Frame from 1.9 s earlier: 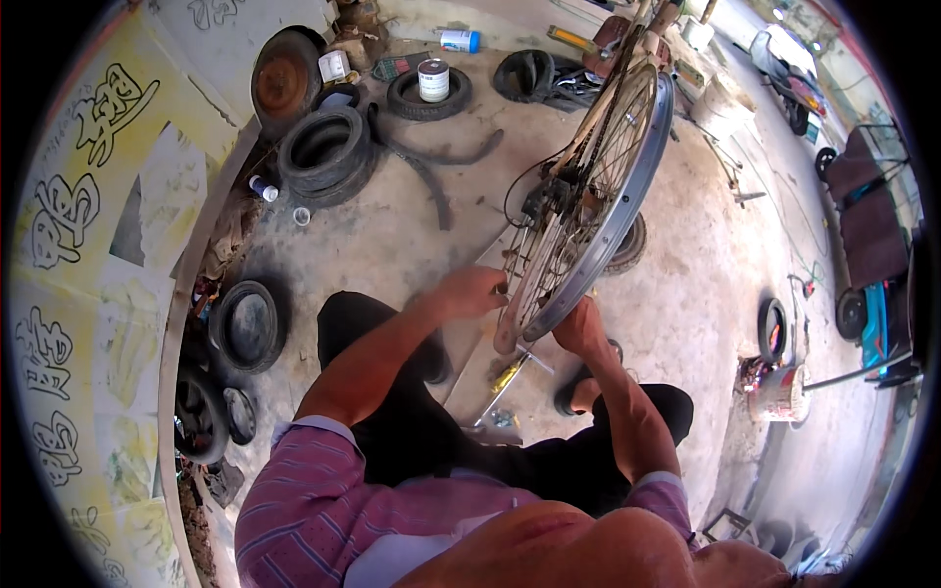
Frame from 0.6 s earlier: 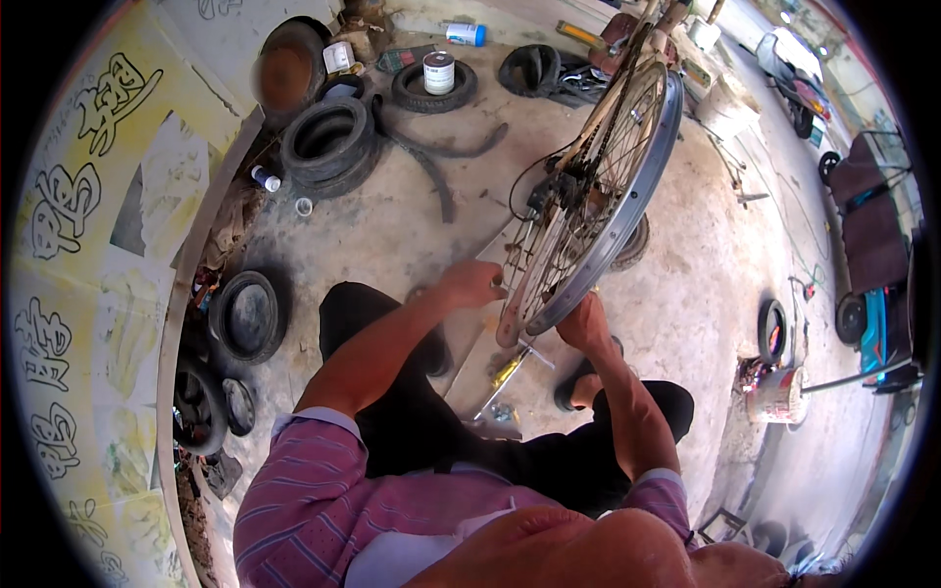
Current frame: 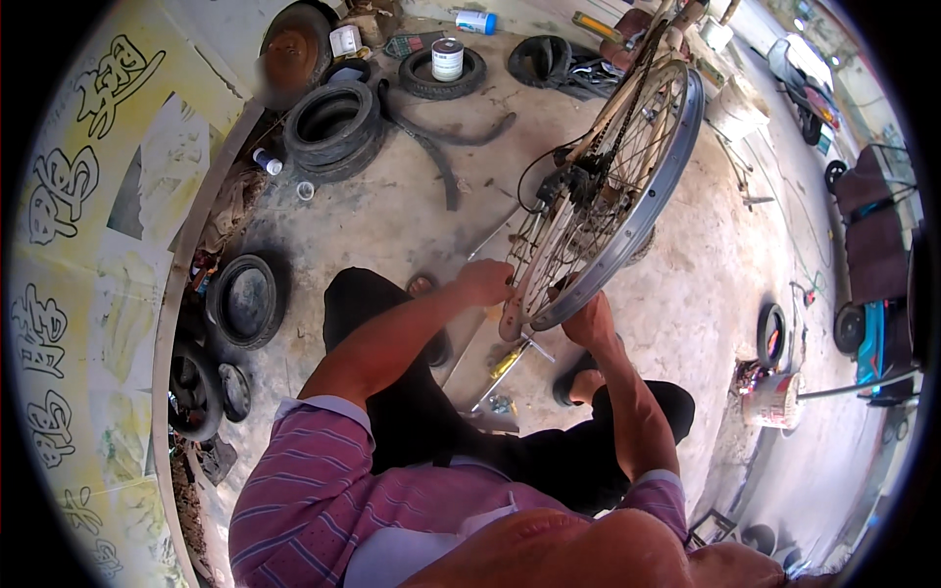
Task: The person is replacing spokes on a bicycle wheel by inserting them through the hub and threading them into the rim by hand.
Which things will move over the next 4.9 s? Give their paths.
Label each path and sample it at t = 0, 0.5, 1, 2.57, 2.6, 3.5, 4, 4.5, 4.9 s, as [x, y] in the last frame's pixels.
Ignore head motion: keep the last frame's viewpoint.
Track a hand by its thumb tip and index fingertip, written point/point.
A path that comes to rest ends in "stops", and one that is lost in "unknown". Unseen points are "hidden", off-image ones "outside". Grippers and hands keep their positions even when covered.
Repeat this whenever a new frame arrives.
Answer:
silver spoked bicycle wheel: [612, 194] [612, 192] [613, 192] [615, 216] [615, 216] [611, 221] [614, 222] stops
right hand: [558, 295]/[561, 291] [557, 294]/[561, 294] [559, 299]/[559, 291] [559, 294]/[565, 292] [560, 294]/[565, 292] [615, 255]/[600, 267] [588, 268]/[590, 272] [584, 272]/[588, 277] [582, 274]/[588, 278]

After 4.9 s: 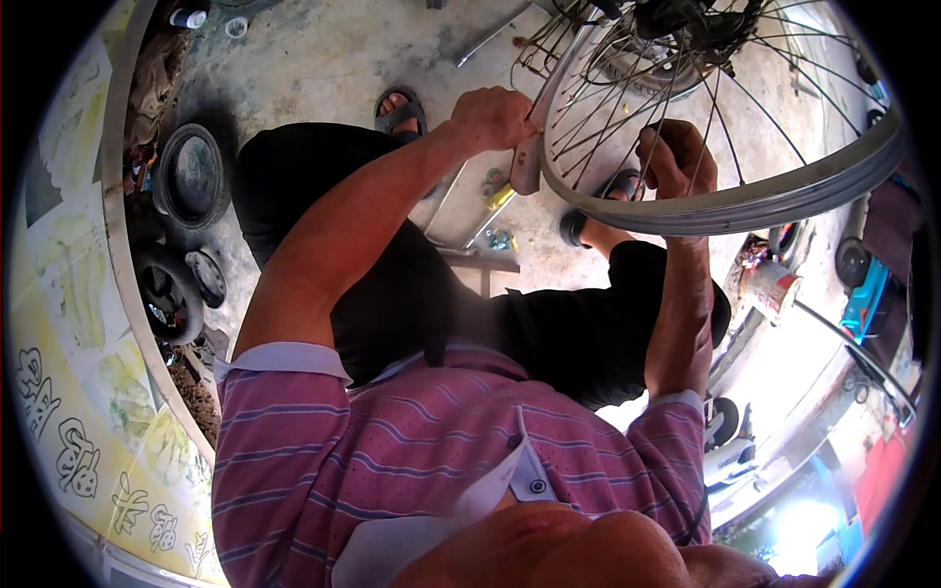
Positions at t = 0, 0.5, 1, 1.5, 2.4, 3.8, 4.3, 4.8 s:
right hand: [647, 130]/[649, 133] [642, 132]/[643, 136] [632, 131]/[634, 136] [624, 129]/[628, 134] [694, 111]/[686, 112] [632, 126]/[642, 128] [631, 127]/[638, 124] [688, 131]/[675, 93]

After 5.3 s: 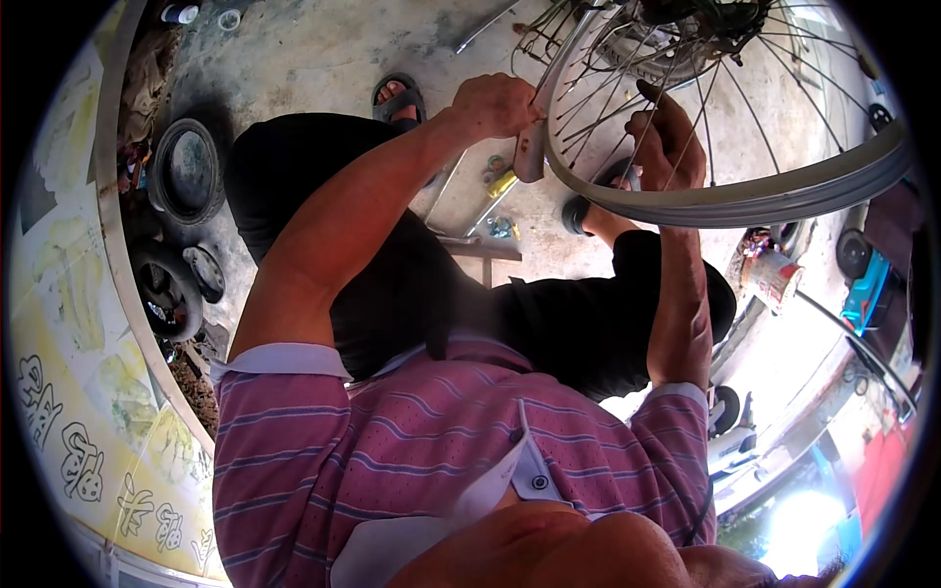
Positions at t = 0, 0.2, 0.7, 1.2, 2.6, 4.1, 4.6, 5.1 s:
right hand: [643, 118]/[648, 92] [636, 121]/[637, 99] [679, 124]/[686, 93] [629, 124]/[620, 106] [644, 125]/[636, 107] [666, 122]/[672, 97] [656, 131]/[665, 97] [635, 129]/[641, 98]

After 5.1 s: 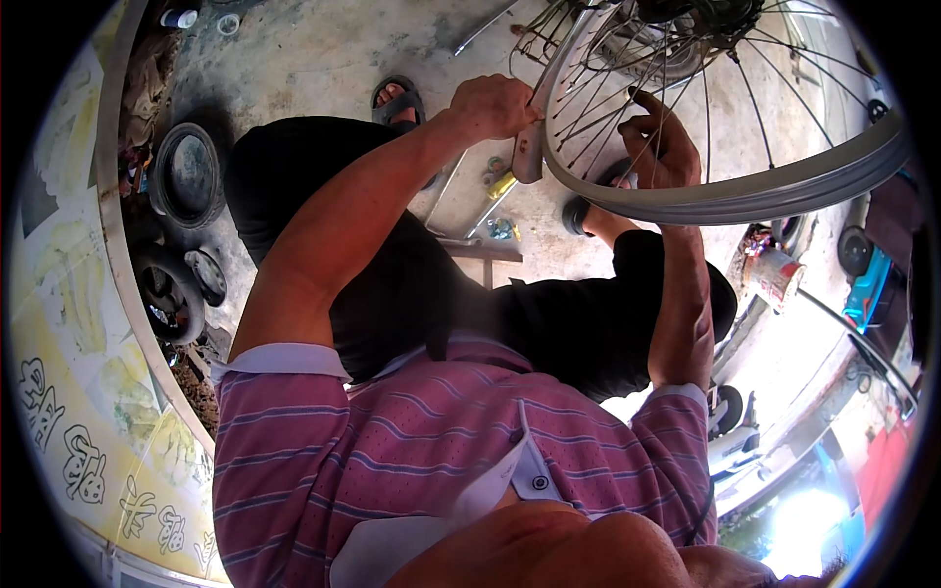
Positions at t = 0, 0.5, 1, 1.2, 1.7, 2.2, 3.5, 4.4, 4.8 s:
silver spoked bicycle wheel: [713, 71] [713, 71] [712, 71] [713, 71] [712, 71] [711, 65] [726, 43] [718, 35] [714, 32]
right hand: [633, 128]/[638, 97] [672, 126]/[691, 90] [644, 129]/[654, 93] [636, 128]/[643, 95] [685, 127]/[700, 101] [647, 132]/[650, 111] [624, 129]/[632, 109] [619, 132]/[620, 129] [615, 129]/[617, 128]

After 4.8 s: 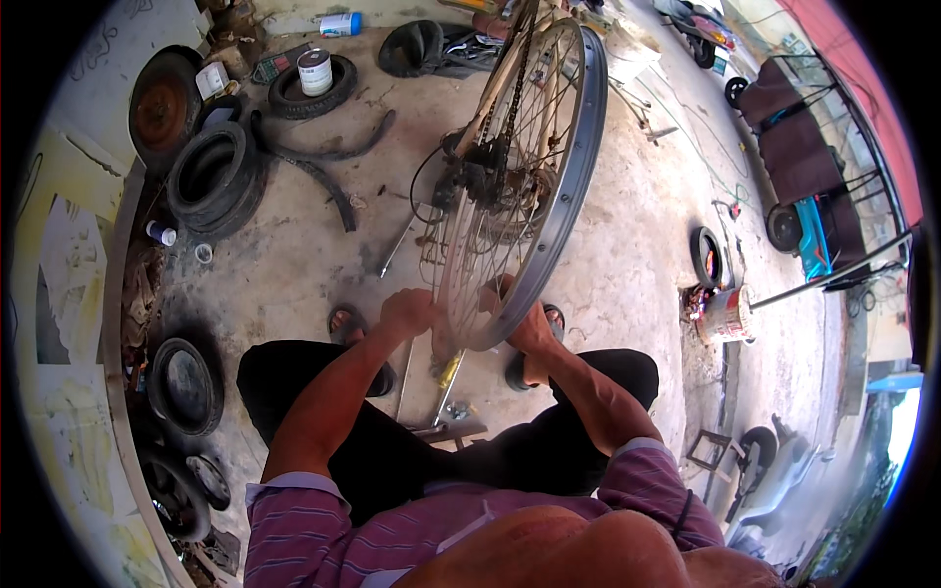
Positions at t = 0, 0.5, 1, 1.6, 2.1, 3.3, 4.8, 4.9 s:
silver spoked bicycle wheel: [522, 187] [536, 201] [533, 200] [542, 194] [533, 195] [522, 200] [533, 183] [529, 182]
left hand: [445, 307]/[424, 311] [446, 309]/[426, 313] [446, 307]/[429, 310] [447, 307]/[430, 310] [446, 306]/[430, 309] [445, 308]/[430, 309] [486, 311]/[472, 295] [484, 310]/[472, 294]
right hand: [486, 297]/[490, 295] [481, 301]/[484, 300] [480, 290]/[485, 297] [475, 289]/[483, 293] [479, 290]/[485, 299] [505, 271]/[506, 283] [503, 281]/[506, 290] [503, 281]/[506, 290]

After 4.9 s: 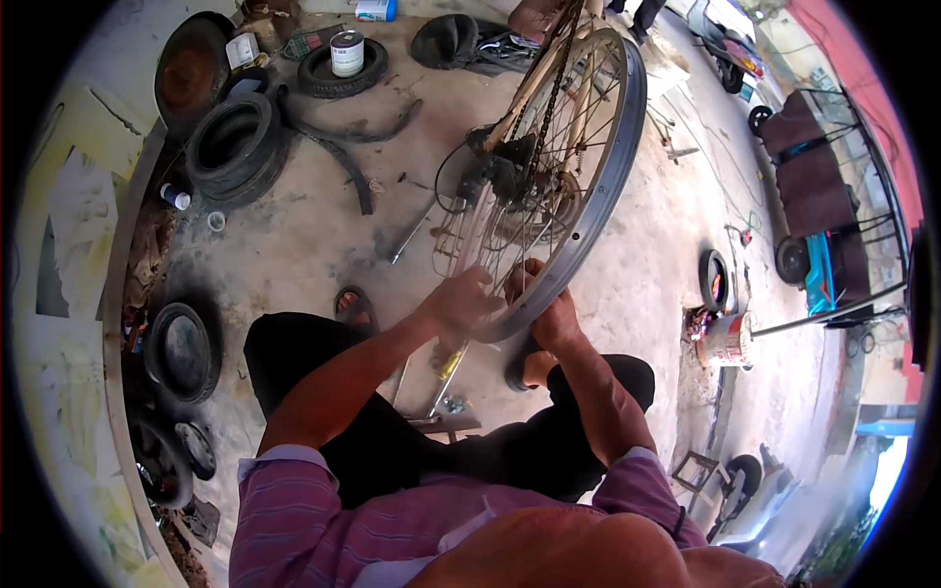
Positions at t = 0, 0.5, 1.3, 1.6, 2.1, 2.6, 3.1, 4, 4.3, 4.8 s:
small dark spoke wrench: hidden hidden [536, 300] [533, 301] [534, 300] [500, 278] [495, 274] [496, 292] [490, 296] [483, 296]
left hand: [497, 304]/[486, 288] [499, 304]/[487, 289] [502, 298]/[488, 293] [506, 298]/[495, 296] [508, 297]/[497, 286] [508, 298]/[506, 286] [507, 296]/[506, 284] [492, 291]/[500, 282] [494, 285]/[499, 282] [487, 280]/[490, 276]
right hand: [521, 277]/[523, 287] [523, 277]/[527, 290] [528, 275]/[530, 282] [528, 276]/[527, 279] [524, 298]/[520, 275] [512, 294]/[502, 272] [528, 262]/[489, 269] stops

